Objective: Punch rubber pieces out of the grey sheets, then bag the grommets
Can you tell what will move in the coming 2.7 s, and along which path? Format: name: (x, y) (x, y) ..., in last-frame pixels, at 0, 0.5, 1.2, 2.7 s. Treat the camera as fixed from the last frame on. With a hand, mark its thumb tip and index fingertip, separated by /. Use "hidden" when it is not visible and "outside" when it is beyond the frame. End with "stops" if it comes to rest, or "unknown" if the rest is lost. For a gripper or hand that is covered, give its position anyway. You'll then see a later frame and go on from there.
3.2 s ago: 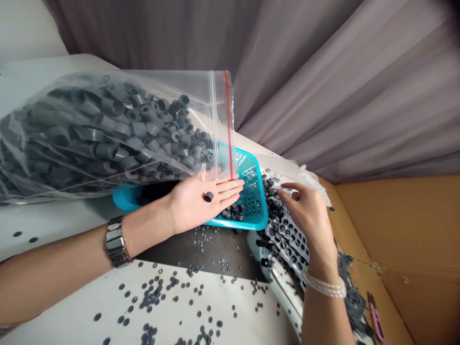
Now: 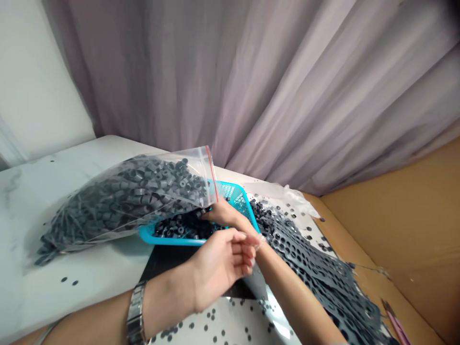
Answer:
handful of grey rubber grommets: hidden (233, 203) (222, 214) (218, 214)
left hand: (245, 238)/(259, 244) (216, 205)/(224, 203) (219, 201)/(230, 199) (215, 201)/(220, 195)
right hand: (203, 215)/(200, 208) (235, 208)/(228, 199) (251, 207)/(241, 201) (249, 199)/(252, 195)

